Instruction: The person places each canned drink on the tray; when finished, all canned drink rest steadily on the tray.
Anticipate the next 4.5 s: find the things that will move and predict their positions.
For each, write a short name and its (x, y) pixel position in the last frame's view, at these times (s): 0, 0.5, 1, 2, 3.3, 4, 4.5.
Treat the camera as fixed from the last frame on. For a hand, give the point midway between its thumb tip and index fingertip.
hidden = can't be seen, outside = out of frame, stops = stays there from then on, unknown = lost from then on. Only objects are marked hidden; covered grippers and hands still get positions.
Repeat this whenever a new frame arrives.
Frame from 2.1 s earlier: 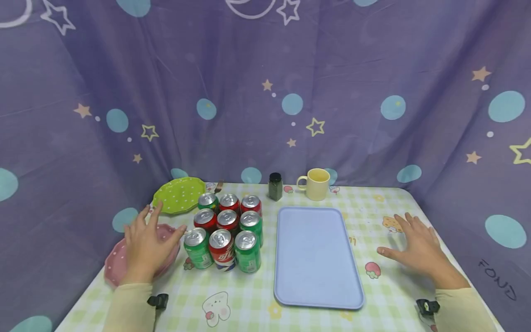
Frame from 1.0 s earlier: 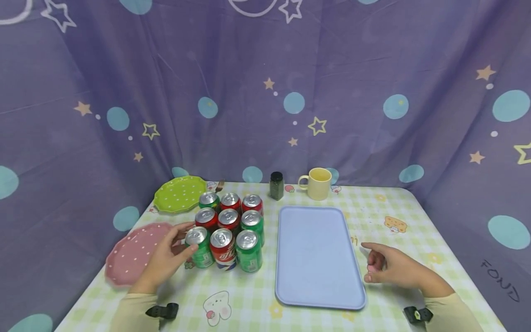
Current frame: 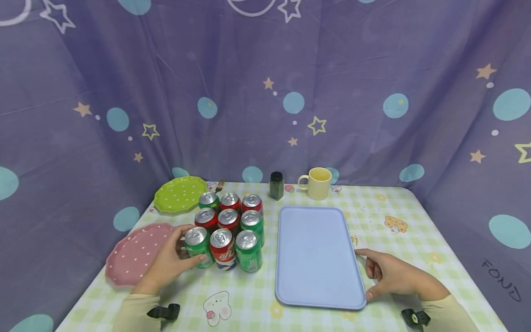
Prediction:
green soda can: (199, 247) (193, 244) (191, 227) (316, 219) (340, 215) stops
left hand: (195, 242) (189, 237) (183, 222) (312, 213) (335, 207) (311, 210) (249, 223)

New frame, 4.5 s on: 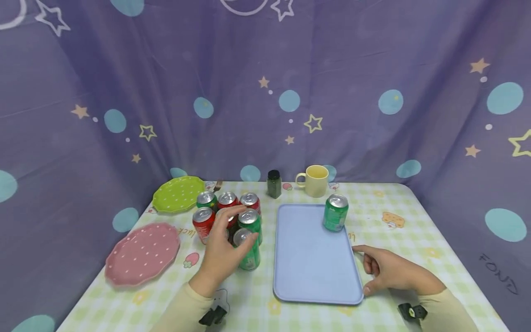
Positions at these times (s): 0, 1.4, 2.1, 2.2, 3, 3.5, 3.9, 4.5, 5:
red cola can with blue stripe: hidden (221, 247) (211, 236) (208, 232) (251, 207) (296, 212) (306, 212) (309, 211) (312, 209)
left hand: (246, 220) (218, 242) (205, 230) (202, 227) (245, 202) (292, 205) (303, 204) (306, 204) (308, 201)

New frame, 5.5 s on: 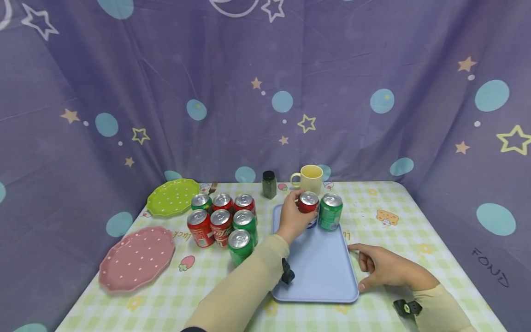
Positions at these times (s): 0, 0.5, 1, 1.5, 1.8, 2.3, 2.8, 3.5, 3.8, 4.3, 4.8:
green soda can: (241, 247) (241, 247) (241, 247) (241, 247) (241, 247) (239, 252) (240, 252) (239, 248) (242, 241) (271, 220) (286, 213)
left hand: (304, 201) (304, 201) (297, 200) (243, 228) (238, 238) (239, 244) (238, 245) (235, 241) (238, 233) (266, 212) (282, 205)

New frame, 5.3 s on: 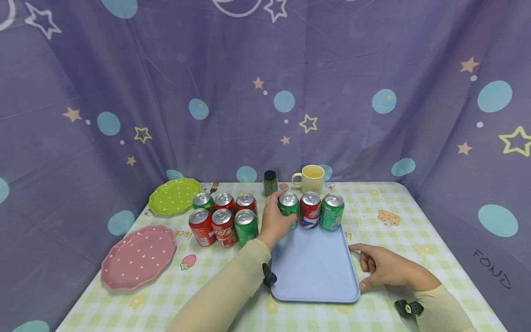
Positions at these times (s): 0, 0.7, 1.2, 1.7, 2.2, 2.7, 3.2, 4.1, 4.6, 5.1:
red cola can: (202, 227) (202, 227) (202, 227) (202, 227) (202, 227) (202, 227) (201, 228) (199, 228) (188, 222) (185, 210)
left hand: (283, 202) (283, 201) (283, 200) (254, 195) (188, 209) (193, 218) (194, 220) (192, 222) (181, 217) (181, 208)

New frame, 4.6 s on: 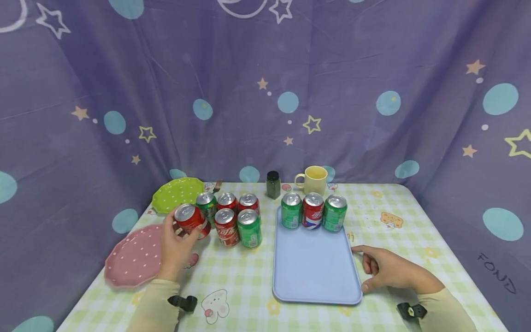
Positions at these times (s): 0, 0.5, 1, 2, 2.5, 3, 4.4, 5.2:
red cola can: (192, 220) (189, 208) (253, 214) (323, 229) (335, 230) stops
left hand: (185, 216) (184, 207) (249, 212) (321, 226) (332, 225) (335, 224) (243, 208) (218, 217)

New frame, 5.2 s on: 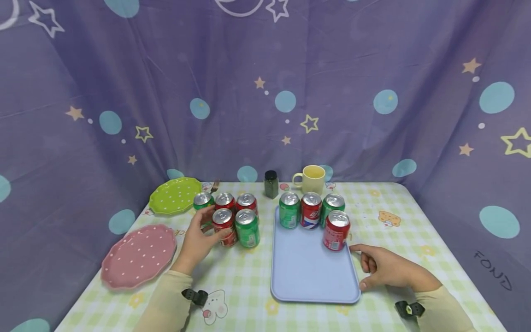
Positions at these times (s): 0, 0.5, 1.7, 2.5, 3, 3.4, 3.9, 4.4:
red cola can: (224, 227) (224, 227) (218, 220) (247, 228) (291, 231) (307, 230) (313, 229) (314, 229)
left hand: (215, 217) (218, 222) (211, 216) (242, 223) (287, 226) (302, 224) (308, 225) (307, 224)

